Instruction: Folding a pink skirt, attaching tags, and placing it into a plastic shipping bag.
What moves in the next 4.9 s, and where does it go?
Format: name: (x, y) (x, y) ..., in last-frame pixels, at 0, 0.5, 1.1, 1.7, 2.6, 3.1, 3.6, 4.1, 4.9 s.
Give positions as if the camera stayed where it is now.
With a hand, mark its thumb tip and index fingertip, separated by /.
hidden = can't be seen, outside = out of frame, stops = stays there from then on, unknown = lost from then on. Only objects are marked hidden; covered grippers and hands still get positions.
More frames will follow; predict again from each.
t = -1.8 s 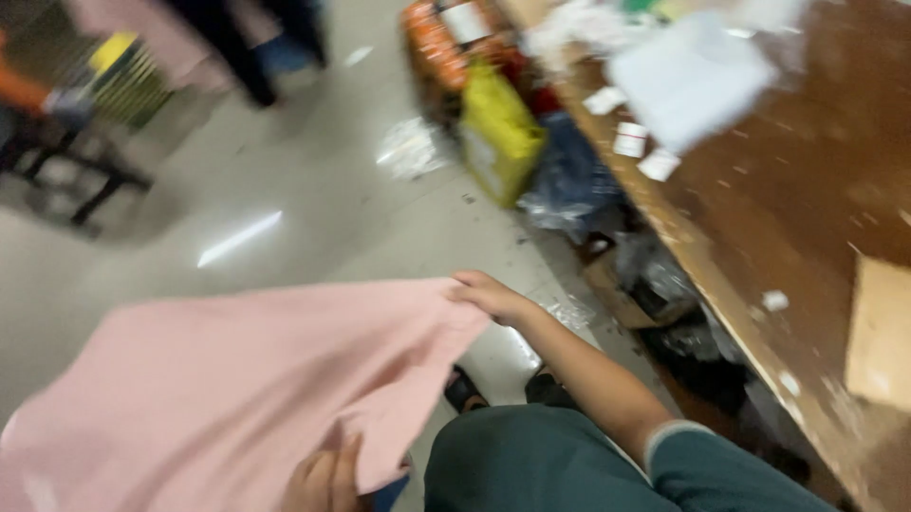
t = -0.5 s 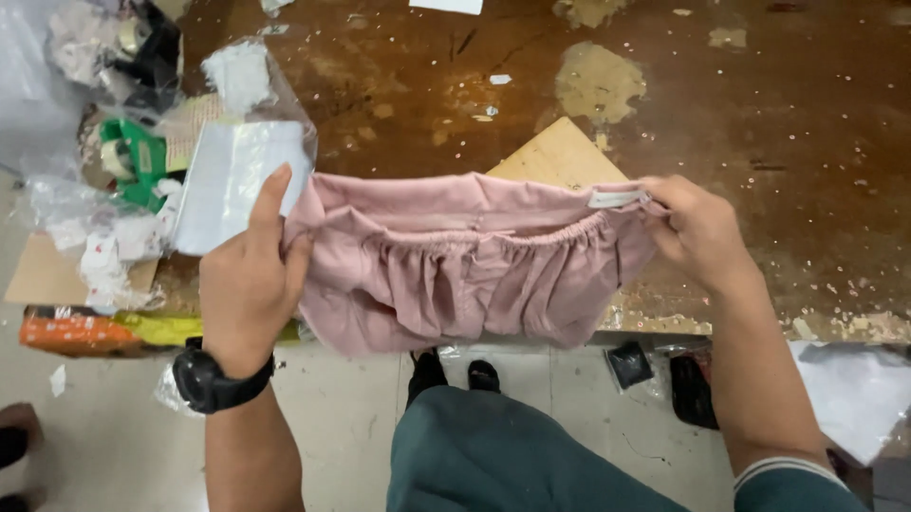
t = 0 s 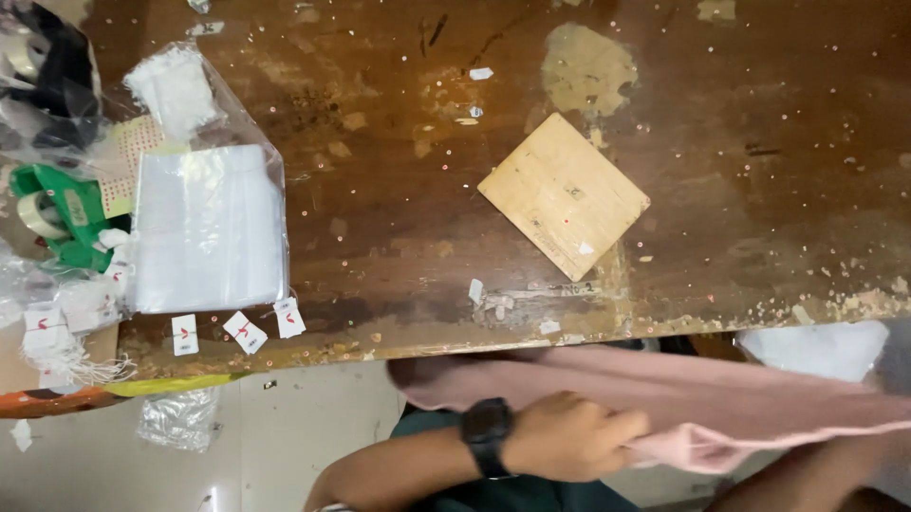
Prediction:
pink skirt: (669, 405) (522, 155) (536, 198) (540, 170) (538, 179) (530, 179) (532, 188) (522, 205) (548, 172)
left hand: (635, 444)/(614, 429) (353, 262)/(353, 256) (350, 255)/(339, 233) (400, 155)/(377, 139) (386, 195)/(367, 175) (383, 193)/(368, 172) (381, 201)/(364, 182) (338, 329)/(346, 294) (324, 279)/(317, 281)
right hand: (862, 426)/outside (353, 10)/(344, 32) (613, 238)/(628, 229) (612, 97)/(623, 79) (622, 121)/(619, 124) (599, 127)/(598, 127) (648, 334)/(643, 348) (704, 344)/(690, 334) (796, 179)/(807, 187)

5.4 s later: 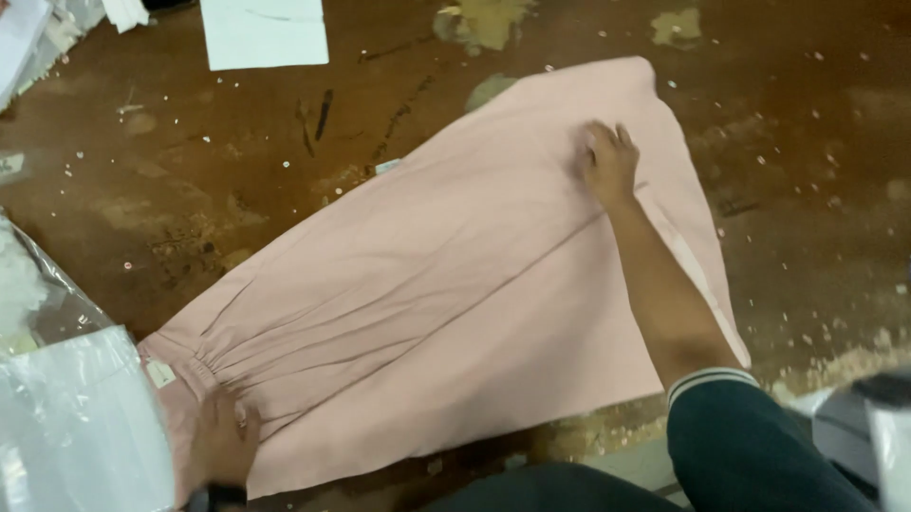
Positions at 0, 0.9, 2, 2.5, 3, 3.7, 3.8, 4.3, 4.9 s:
pink skirt: (463, 299) (455, 359) (461, 377) (481, 379) (484, 383) (479, 384) (493, 401) (448, 381) (446, 377)
left hand: (249, 411)/(232, 388) (217, 399)/(219, 380) (455, 381)/(460, 363) (581, 378)/(572, 368) (587, 360)/(586, 358) (457, 248)/(440, 254) (550, 327)/(544, 319) (684, 422)/(684, 388) (675, 410)/(680, 379)
right hand: (592, 152)/(591, 128) (737, 340)/(745, 331) (642, 350)/(642, 327) (659, 356)/(663, 346) (852, 340)/(838, 337) (699, 354)/(709, 334) (663, 355)/(669, 330) (688, 289)/(689, 267) (687, 334)/(690, 318)

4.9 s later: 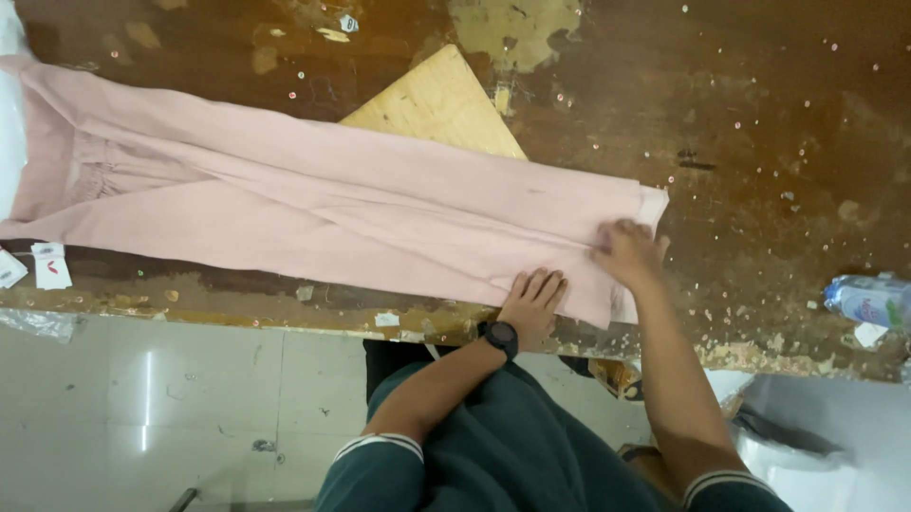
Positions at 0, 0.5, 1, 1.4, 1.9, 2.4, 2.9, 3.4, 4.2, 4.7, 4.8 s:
pink skirt: (342, 199) (344, 213) (276, 199) (238, 186) (199, 184) (178, 193) (217, 200) (300, 211) stops
small banded stack of white tags: (51, 266) (51, 266) (51, 266) (51, 266) (51, 266) (51, 266) (267, 298) (191, 266) (74, 216) (84, 219) (84, 219)
left hand: (552, 314)/(567, 279) (524, 299)/(543, 286) (305, 271)/(311, 265) (245, 272)/(261, 283) (165, 259)/(177, 271) outside (207, 285)/(200, 286) (323, 297)/(318, 278) (39, 218)/(37, 217) (262, 186)/(246, 151) (262, 190)/(241, 156)
right hand: (593, 245)/(603, 234) (571, 197)/(562, 172) (315, 149)/(316, 130) (291, 131)/(288, 126) (145, 82)/(141, 73) (6, 84)/(7, 61) (276, 156)/(275, 136) (382, 193)/(372, 170) (388, 187)/(380, 171) (397, 191)/(388, 175) (396, 199)/(386, 180)

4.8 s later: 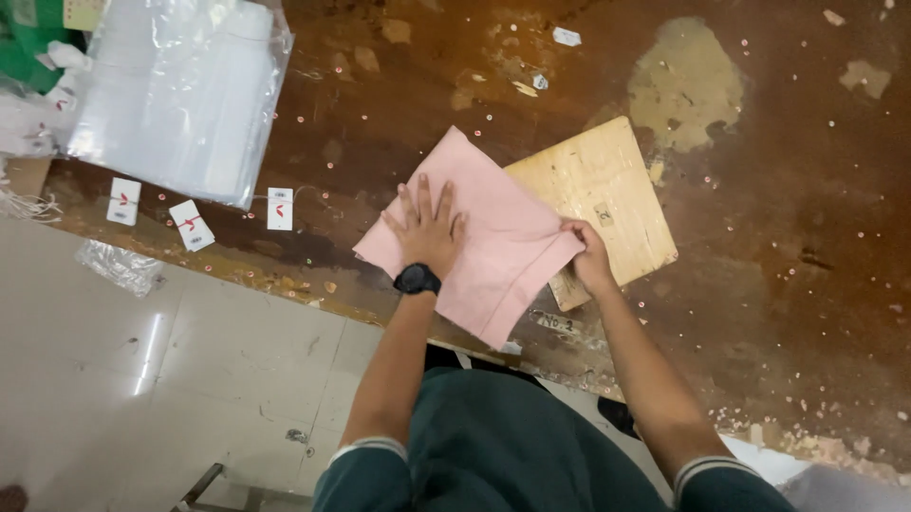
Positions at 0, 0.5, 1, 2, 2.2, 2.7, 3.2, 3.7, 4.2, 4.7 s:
pink skirt: (470, 235) (410, 195) (414, 206) (426, 209) (426, 209) (426, 209) (426, 209) (409, 193) (405, 185) (409, 181)
small banded stack of white tags: (280, 209) (280, 209) (280, 209) (280, 209) (280, 209) (241, 198) (243, 193) stops
bundle of white tags with strings: outside outside outside outside outside outside outside (272, 208) (274, 216) (274, 216)
left hand: (463, 217)/(450, 185) (459, 272)/(464, 240) (315, 243)/(317, 238) (193, 231)/(158, 204) (130, 218)/(118, 199) outside outside (256, 199)/(252, 188) (463, 286)/(483, 264) (483, 250)/(487, 247)
right hand: (564, 242)/(561, 225) (497, 261)/(503, 238) (487, 263)/(494, 243) unknown

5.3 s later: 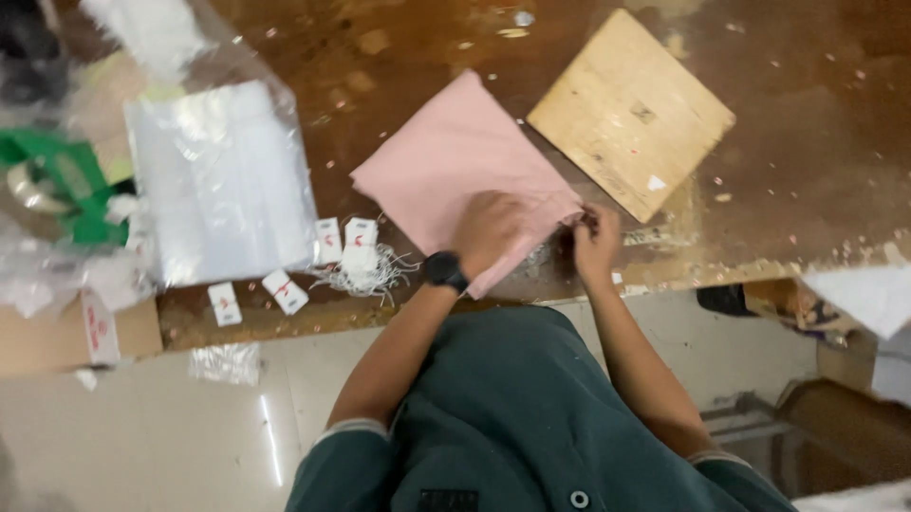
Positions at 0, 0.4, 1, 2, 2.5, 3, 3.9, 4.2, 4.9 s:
bundle of white tags with strings: (360, 250) (368, 245) (380, 234) (376, 220) (390, 228) (362, 263) (378, 257) stops
single white hang tag: hidden hidden hidden hidden hidden (460, 197) (447, 231) stops
left hand: (519, 224)/(520, 214) (376, 247)/(346, 241) (389, 234)/(372, 228) (359, 198)/(347, 168) (355, 206)/(355, 188) (339, 240)/(337, 232) (364, 250)/(347, 240) (335, 250)/(326, 246) (340, 256)/(325, 244)
right hand: (582, 222)/(587, 202) (549, 201)/(546, 191) (396, 275)/(379, 235) (383, 224)/(373, 212) (411, 229)/(400, 229) (486, 190)/(481, 193) (465, 221)/(461, 223) stops

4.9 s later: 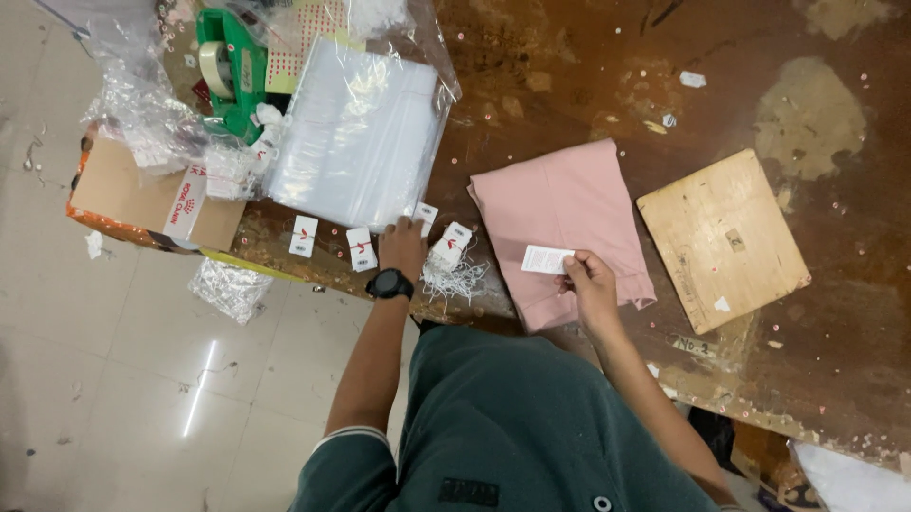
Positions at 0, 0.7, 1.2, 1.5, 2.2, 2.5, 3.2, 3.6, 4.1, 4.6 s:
small banded stack of white tags: (362, 249) (362, 249) (341, 250) (346, 243) (343, 242) (322, 240) (269, 223) stops
small banded stack of white tags: (423, 219) (408, 251) (376, 255) (376, 253) (376, 253) (376, 253) (374, 250) (336, 252) (297, 235) (297, 235)
bundle of white tags with strings: (450, 255) (450, 255) (450, 255) (450, 255) (450, 255) (450, 255) (450, 255) (450, 255) (450, 255) (428, 253)
single white hang tag: (548, 260) (551, 260) (533, 268) (518, 266) (508, 265) (510, 263) (509, 268) (508, 268) (514, 266) (518, 266)
left hand: (424, 238)/(418, 222) (409, 279)/(409, 252) (391, 286)/(376, 257) (354, 256)/(349, 238) (342, 248)/(332, 225) (329, 255)/(320, 242) (376, 266)/(369, 250) (342, 265)/(328, 249) (402, 243)/(384, 232) (424, 275)/(413, 240)
right hand: (570, 258)/(565, 257) (572, 261)/(567, 260) (554, 267)/(550, 266) (537, 264)/(534, 264) (529, 263)/(526, 263) (529, 264)/(526, 263) (528, 266)/(525, 265) (527, 266)/(522, 265) (532, 266)/(528, 265) (539, 265)/(534, 264)

